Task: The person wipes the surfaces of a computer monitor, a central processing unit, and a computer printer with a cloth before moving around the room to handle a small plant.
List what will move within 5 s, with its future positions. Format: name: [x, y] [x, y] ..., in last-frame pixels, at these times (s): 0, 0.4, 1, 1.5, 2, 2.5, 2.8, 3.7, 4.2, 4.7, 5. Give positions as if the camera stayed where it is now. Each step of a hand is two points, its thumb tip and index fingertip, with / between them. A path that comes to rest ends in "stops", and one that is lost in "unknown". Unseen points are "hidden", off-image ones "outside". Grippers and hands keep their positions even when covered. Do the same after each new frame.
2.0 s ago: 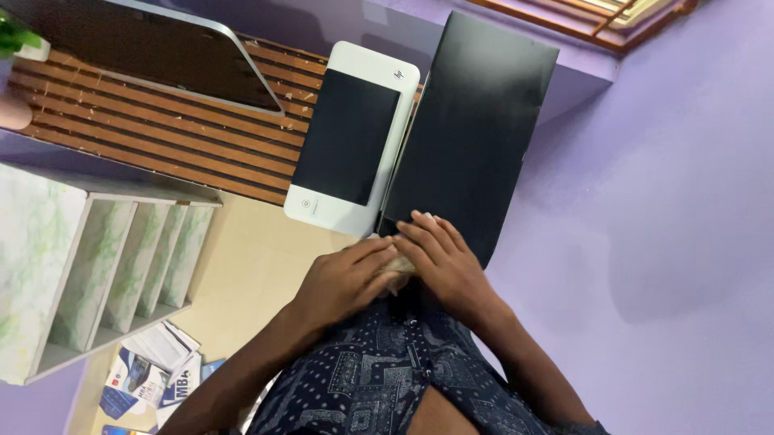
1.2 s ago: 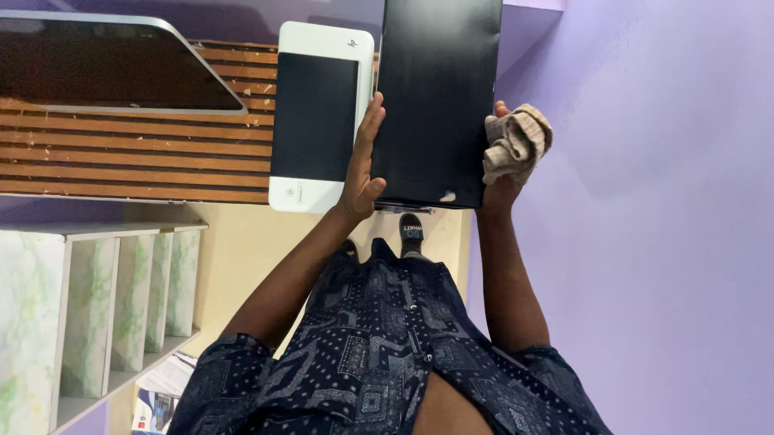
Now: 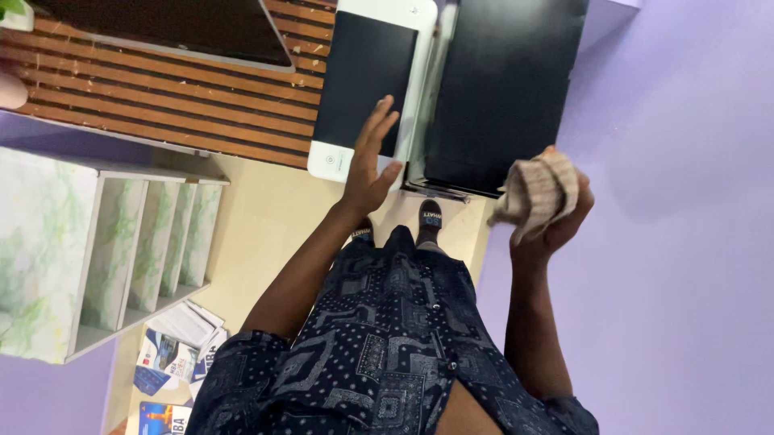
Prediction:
beige checked cloth: [538, 196] [370, 202] [365, 190] [399, 225] [554, 195] [549, 183] [550, 184] [550, 179] [368, 217] [351, 194] [352, 192]
white and black printer: [370, 88] [364, 99] [365, 107] [366, 95] [366, 95] [366, 95] [366, 95] [366, 95] [360, 104] stops
left hand: [398, 160]/[391, 113] [323, 166]/[311, 152] [325, 168]/[318, 157] [318, 160]/[304, 150] [453, 187]/[464, 131] [452, 163]/[471, 157] [455, 165]/[470, 160] [450, 176]/[456, 156] [322, 163]/[299, 147] [329, 166]/[313, 155] [330, 164]/[314, 154]
right hand: [518, 208]/[564, 166] [378, 210]/[375, 192] [373, 198]/[372, 190] [403, 234]/[400, 213] [538, 187]/[561, 169] [553, 174]/[575, 148] [548, 185]/[573, 154] [540, 187]/[572, 155] [384, 220]/[377, 211] [360, 198]/[356, 190] [363, 197]/[360, 188]

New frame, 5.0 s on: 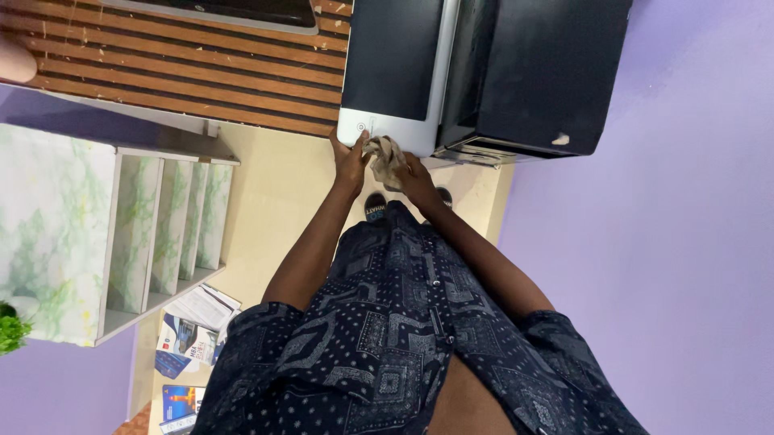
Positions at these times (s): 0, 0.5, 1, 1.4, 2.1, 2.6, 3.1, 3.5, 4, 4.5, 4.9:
beige checked cloth: [386, 161] [423, 190] [398, 204] [372, 230] [238, 229] [199, 124] outside outside outside outside hidden
white and black printer: [394, 66] [398, 46] stops
left hand: [365, 131]/[345, 123] [352, 168]/[335, 157] [393, 203]/[375, 196] [380, 249]/[377, 236] [225, 234]/[215, 220] [208, 136]/[187, 124] [93, 18]/outside outside outside outside outside
right hand: [397, 166]/[393, 157] [438, 199]/[429, 188] [423, 213]/[407, 189] [382, 217]/[369, 220] [264, 214]/[238, 212] [191, 104]/[190, 91] outside outside outside outside outside

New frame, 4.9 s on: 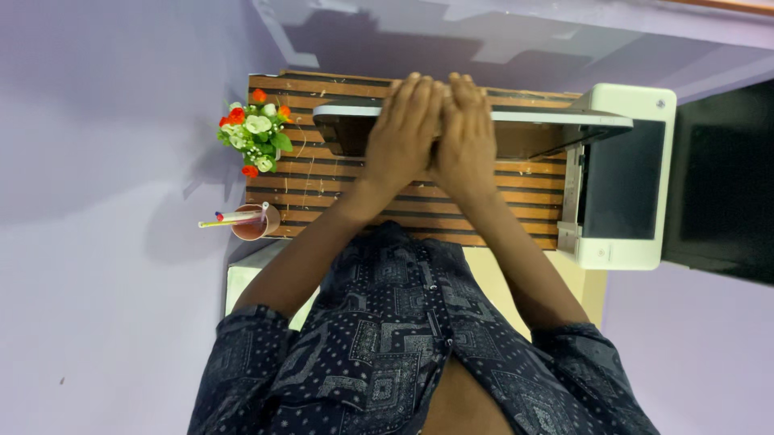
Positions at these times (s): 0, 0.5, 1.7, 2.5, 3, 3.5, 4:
left hand: [433, 117]/[435, 82] [355, 110]/[361, 81] [425, 114]/[421, 90] [348, 143]/[318, 123] [390, 119]/[389, 81] [577, 119]/[609, 84] [608, 133]/[643, 110]
right hand: [433, 129]/[445, 86] [379, 119]/[375, 84] [420, 136]/[437, 93] [338, 153]/[304, 129] [393, 131]/[396, 85] [562, 127]/[613, 94] [587, 141]/[631, 119]

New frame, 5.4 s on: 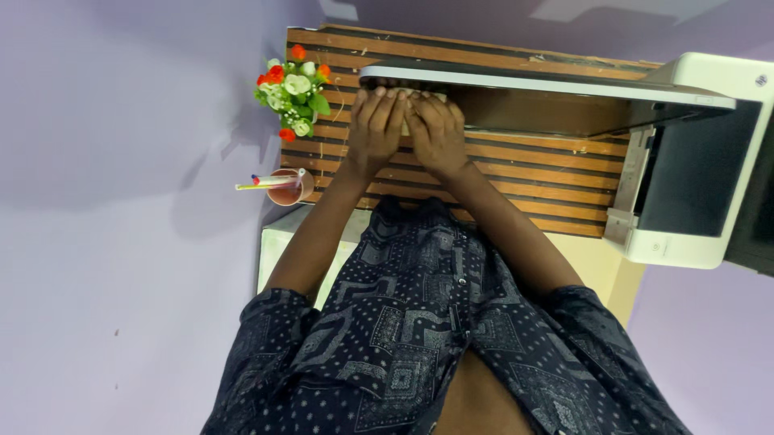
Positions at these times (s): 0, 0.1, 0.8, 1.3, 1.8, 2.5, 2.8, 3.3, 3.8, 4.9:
beige checked cloth: [414, 106] [406, 106] hidden hidden hidden hidden hidden hidden hidden [521, 120]
left hand: [399, 112]/[402, 98] [401, 112]/[402, 98] [494, 133]/[502, 111] [540, 129]/[559, 112] [624, 136]/[649, 116] [586, 142]/[621, 133] [470, 136]/[493, 133] [429, 137]/[449, 123] [562, 153]/[580, 140] [507, 132]/[529, 120]
right hand: [415, 120]/[409, 106] [413, 121]/[408, 108] [494, 135]/[497, 119] [553, 128]/[578, 111] [616, 126]/[654, 118] [569, 132]/[599, 120] [442, 142]/[461, 123] [412, 137]/[435, 119] [558, 141]/[585, 138] [509, 128]/[527, 119]

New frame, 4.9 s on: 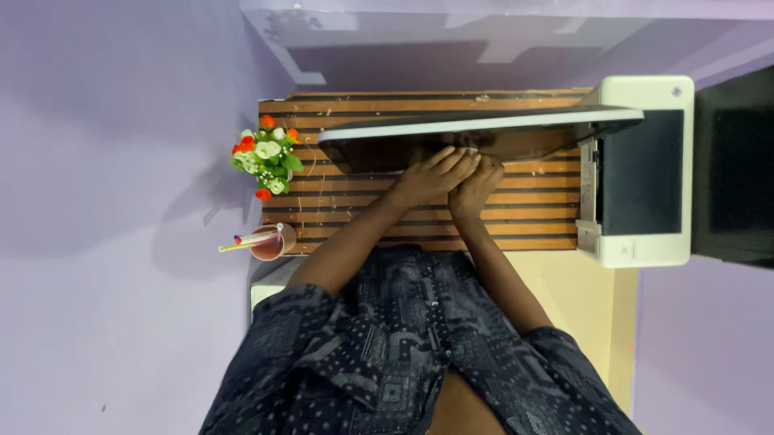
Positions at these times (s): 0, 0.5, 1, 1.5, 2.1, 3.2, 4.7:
beige checked cloth: [469, 155] [522, 110] [503, 177] [495, 151] [473, 192] [558, 173] [642, 97]
silver-edged computer monitor: [478, 139] [485, 137] [488, 181] [480, 166] [430, 194] [464, 179] [451, 137]
left hand: [460, 166]/[475, 154] [515, 121]/[521, 85] [497, 197]/[498, 150] [503, 180]/[488, 128] [503, 219]/[471, 196] [505, 207]/[481, 192] [322, 148]/[301, 131]
right hand: [461, 163]/[474, 153] [529, 123]/[546, 86] [509, 197]/[511, 150] [504, 177]/[498, 126] [474, 195]/[470, 172] [567, 183]/[564, 158] [667, 107]/[655, 79]

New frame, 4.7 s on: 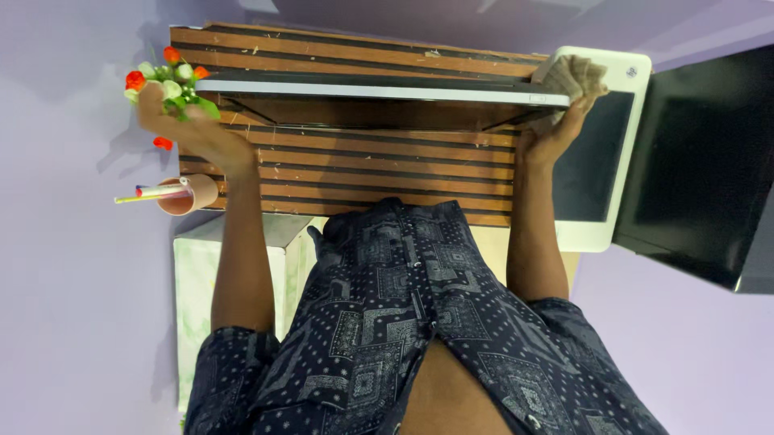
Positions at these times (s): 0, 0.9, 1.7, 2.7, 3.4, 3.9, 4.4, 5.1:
beige checked cloth: [571, 85] [566, 73] [360, 212] [281, 222] hidden hidden hidden hidden
silver-edged computer monitor: [381, 101] [387, 100] [397, 98] stops
left hand: [191, 105]/[168, 81] [174, 66]/[230, 65] [333, 244]/[329, 216] [280, 218]/[268, 196] [309, 189]/[283, 152] [307, 194]/[293, 173] [346, 217]/[343, 191] [370, 204]/[366, 179]
right hand: [590, 100]/[589, 64] [595, 94]/[575, 67] [374, 225]/[364, 196] [287, 230]/[271, 218] [299, 201]/[294, 155] [308, 203]/[304, 171] [350, 212]/[345, 191] [380, 201]/[371, 180]

